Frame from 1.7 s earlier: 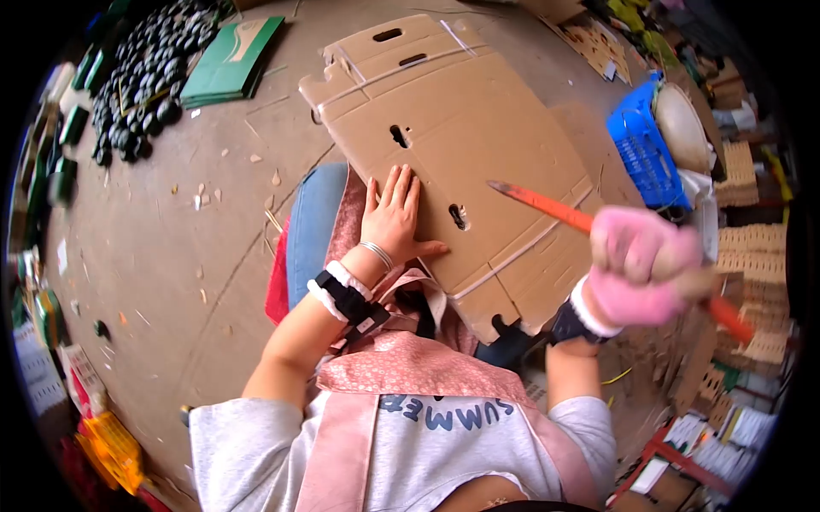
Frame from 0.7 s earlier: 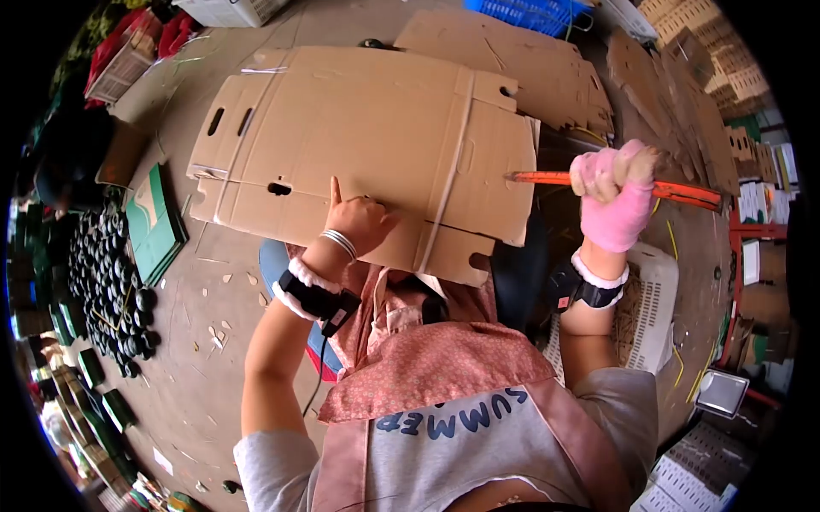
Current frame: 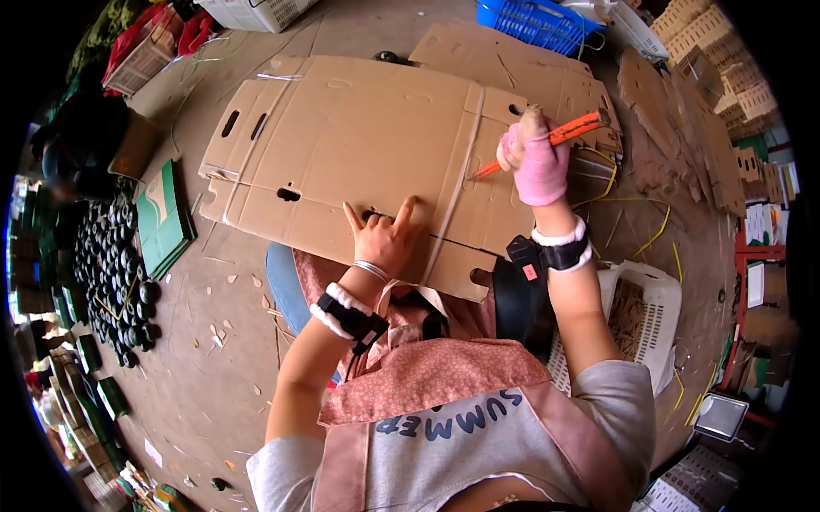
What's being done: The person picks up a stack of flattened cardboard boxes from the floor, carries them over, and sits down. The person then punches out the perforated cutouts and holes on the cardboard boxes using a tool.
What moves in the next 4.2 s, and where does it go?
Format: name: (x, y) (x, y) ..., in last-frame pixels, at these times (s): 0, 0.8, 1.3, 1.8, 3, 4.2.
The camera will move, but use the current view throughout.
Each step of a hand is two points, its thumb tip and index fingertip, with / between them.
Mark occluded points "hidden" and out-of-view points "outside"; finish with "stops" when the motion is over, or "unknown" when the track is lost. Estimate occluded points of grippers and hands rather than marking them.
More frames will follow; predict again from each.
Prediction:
tied stack of flattened brown cardboard boxes: (370, 157) (365, 162) (353, 157) hidden (389, 159) (352, 143)
orange pointed metal rod: (538, 145) (677, 31) (485, 105) (632, 10) (612, 195) (513, 215)
left hand: (417, 227)/(410, 194) (422, 223)/(404, 181) (423, 221)/(399, 177) unknown

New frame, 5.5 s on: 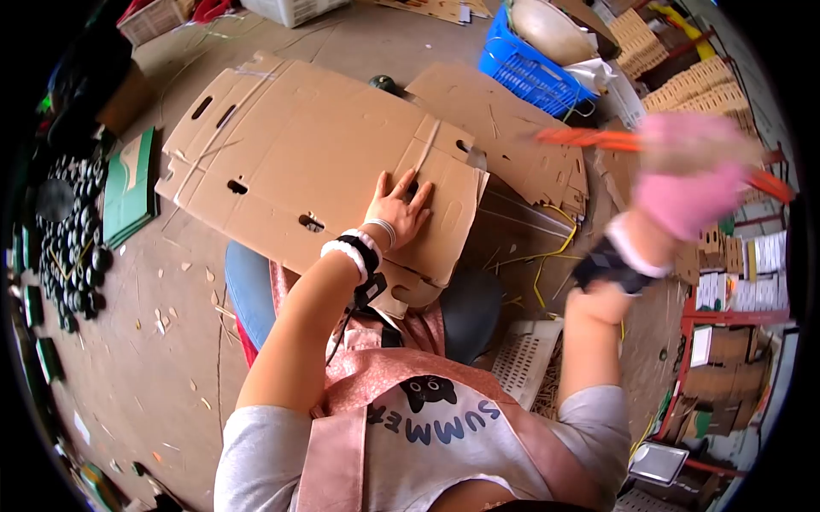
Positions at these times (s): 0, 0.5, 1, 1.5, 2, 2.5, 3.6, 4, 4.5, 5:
tied stack of flattened brown cardboard boxes: (327, 161) (318, 159) (317, 160) (318, 162) (318, 161) (315, 162) (363, 163) (351, 169) (334, 162) (330, 163)
orange pointed metal rod: (666, 147) (612, 109) (482, 151) (497, 174) (501, 178) (570, 230) (453, 275) (461, 273) (674, 200) (530, 219)
left hand: (424, 211)/(425, 183) (418, 205)/(412, 176) (417, 204)/(413, 177) (416, 205)/(414, 178) (415, 205)/(414, 178) (409, 215)/(409, 191) (407, 181)/(392, 188) (403, 196)/(392, 196) (406, 195)/(398, 191) (410, 202)/(399, 198)
right hand: (708, 138)/(685, 165) (628, 57)/(610, 106) (455, 152)/(451, 157) (500, 141)/(495, 182) (525, 157)/(513, 174) (569, 203)/(565, 230) (436, 269)/(433, 265) (447, 270)/(448, 268) (709, 189)/(678, 212) (578, 178)/(556, 218)

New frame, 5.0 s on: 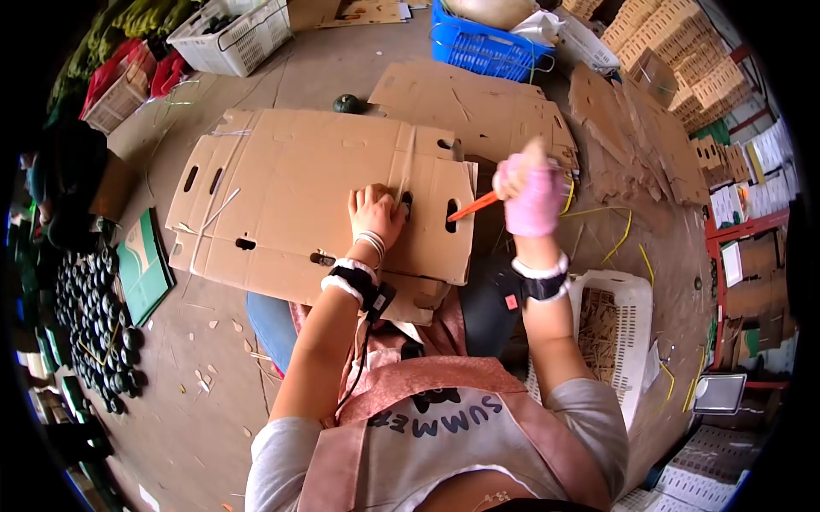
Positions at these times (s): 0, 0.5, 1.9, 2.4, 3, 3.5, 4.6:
tied stack of flattened brown cardboard boxes: (318, 195) (321, 195) (312, 204) (280, 233) (290, 226) (340, 189) (349, 213)
orange pointed metal rod: (507, 192) (495, 186) (500, 128) (372, 168) (401, 175) (443, 250) (479, 233)
left hand: (402, 208)/(391, 207) (401, 213)/(390, 213) (380, 251)/(379, 251) (320, 324)/(309, 322) (233, 290)/(245, 301) (243, 197)/(236, 212) (287, 347)/(292, 339)
right hand: (540, 139)/(532, 183) (502, 143)/(500, 179) (480, 124)/(482, 136) (343, 177)/(357, 177) (366, 158)/(361, 165) (418, 209)/(416, 210) (458, 215)/(467, 220)

